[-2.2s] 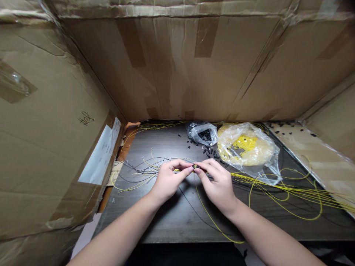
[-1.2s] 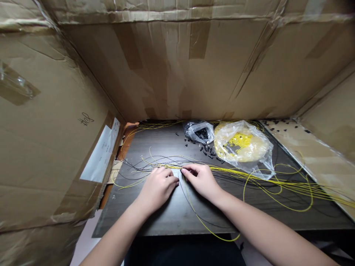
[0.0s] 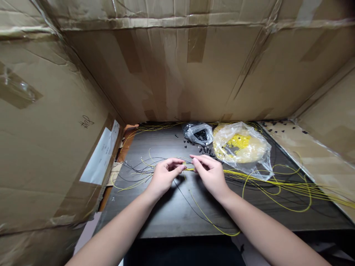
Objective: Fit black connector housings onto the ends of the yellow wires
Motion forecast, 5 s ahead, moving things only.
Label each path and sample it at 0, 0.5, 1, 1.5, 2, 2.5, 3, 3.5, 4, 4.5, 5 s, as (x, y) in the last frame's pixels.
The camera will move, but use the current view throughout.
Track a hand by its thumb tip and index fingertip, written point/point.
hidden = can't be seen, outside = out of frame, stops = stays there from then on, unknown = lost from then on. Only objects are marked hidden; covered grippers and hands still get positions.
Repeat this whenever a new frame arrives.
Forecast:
black connector housing: (184, 165) (174, 159) (171, 157) (170, 156) (170, 156) (169, 155) (175, 161) (179, 164) stops
yellow wire: (216, 228) (216, 228) (216, 228) (237, 204) (236, 202) (236, 191) (207, 225) (202, 225) (207, 226) (214, 224) (215, 226)
black wire: (199, 214) (199, 214) (178, 190) (176, 198) (176, 195) (216, 219) (204, 212) hidden hidden hidden hidden
left hand: (186, 166)/(184, 162) (177, 159)/(174, 156) (173, 158)/(171, 155) (172, 158)/(170, 155) (173, 157)/(170, 155) (172, 157)/(169, 155) (177, 163)/(176, 160) (181, 166)/(180, 163) (184, 168)/(184, 165) (183, 166)/(183, 163) (185, 171)/(186, 168)
right hand: (194, 161)/(190, 159) (197, 170)/(197, 173) (180, 197)/(181, 195) (185, 200)/(186, 202) (182, 199)/(182, 196) (184, 186)/(186, 190) (183, 175)/(185, 179) (180, 174)/(179, 180) (186, 164)/(187, 170) (187, 165)/(188, 168) (185, 167)/(186, 171)

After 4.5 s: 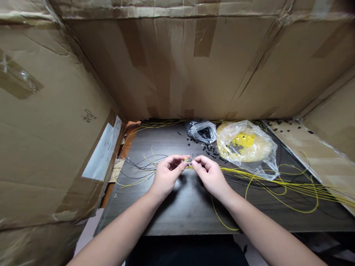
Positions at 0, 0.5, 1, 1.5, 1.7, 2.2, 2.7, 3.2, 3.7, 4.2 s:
black connector housing: (188, 161) (186, 162) (185, 162) (184, 162) (183, 161) (183, 162) (183, 162) (189, 169) stops
yellow wire: (222, 223) (222, 225) (219, 229) (219, 228) (218, 225) (221, 222) (218, 223) (216, 226) stops
left hand: (188, 163)/(188, 160) (190, 168)/(191, 165) (187, 163)/(185, 159) (185, 164)/(184, 160) (184, 163)/(181, 159) (184, 163)/(181, 159) (185, 165)/(180, 152) (189, 171)/(186, 157) (191, 171)/(187, 161) (192, 170)/(192, 163)
right hand: (192, 162)/(192, 166) (190, 165)/(191, 168) (196, 158)/(195, 157) (200, 153)/(201, 151) (196, 153)/(197, 155) (188, 169)/(189, 176) (191, 169)/(190, 168) (192, 170)/(190, 169) (195, 169)/(193, 169) (194, 172)/(192, 168)

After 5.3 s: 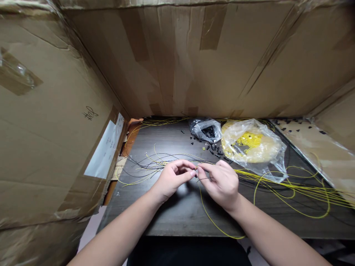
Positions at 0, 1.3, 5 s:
black connector housing: (196, 173) (192, 169) (194, 183)
black wire: (206, 178) (200, 160) hidden
left hand: (197, 173)/(196, 169) (194, 169)/(189, 154) (195, 183)/(197, 180)
right hand: (201, 171)/(197, 167) (193, 168)/(191, 166) unknown

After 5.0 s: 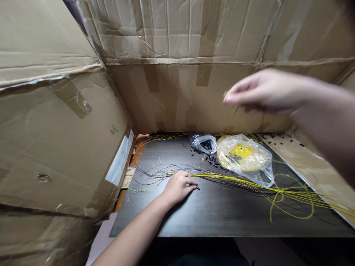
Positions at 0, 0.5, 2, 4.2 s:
yellow wire: hidden (214, 174) (199, 179) (254, 153)
left hand: (198, 188)/(199, 186) (188, 169)/(190, 161) (186, 165)/(187, 166) (182, 147)/(179, 147)

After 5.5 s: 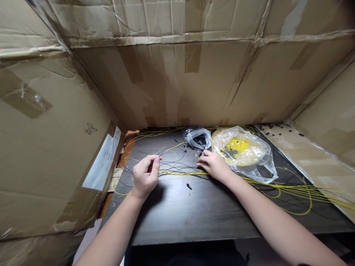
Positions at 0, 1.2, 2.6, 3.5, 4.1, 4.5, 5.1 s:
yellow wire: (173, 148) (176, 154) (174, 153) (176, 150) stops
black wire: (169, 152) (172, 151) (171, 150) (172, 146) stops
left hand: (158, 161)/(161, 160) (166, 163)/(168, 167) (192, 169)/(191, 173) (191, 175)/(193, 172) stops
right hand: (198, 164)/(199, 165) (207, 158)/(202, 153) (198, 167)/(199, 170) (201, 165)/(199, 168) (198, 173)/(194, 166) (200, 173)/(197, 168) (198, 174)/(195, 171)

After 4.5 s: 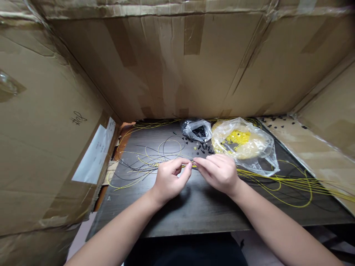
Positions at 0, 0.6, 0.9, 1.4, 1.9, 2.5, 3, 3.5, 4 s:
right hand: (198, 166)/(195, 161) (196, 167)/(193, 164) (196, 167)/(193, 165) (197, 166)/(192, 163) (195, 166)/(191, 163) (196, 165)/(194, 164) (197, 167)/(196, 157) (197, 166)/(195, 165) (199, 164)/(200, 170)

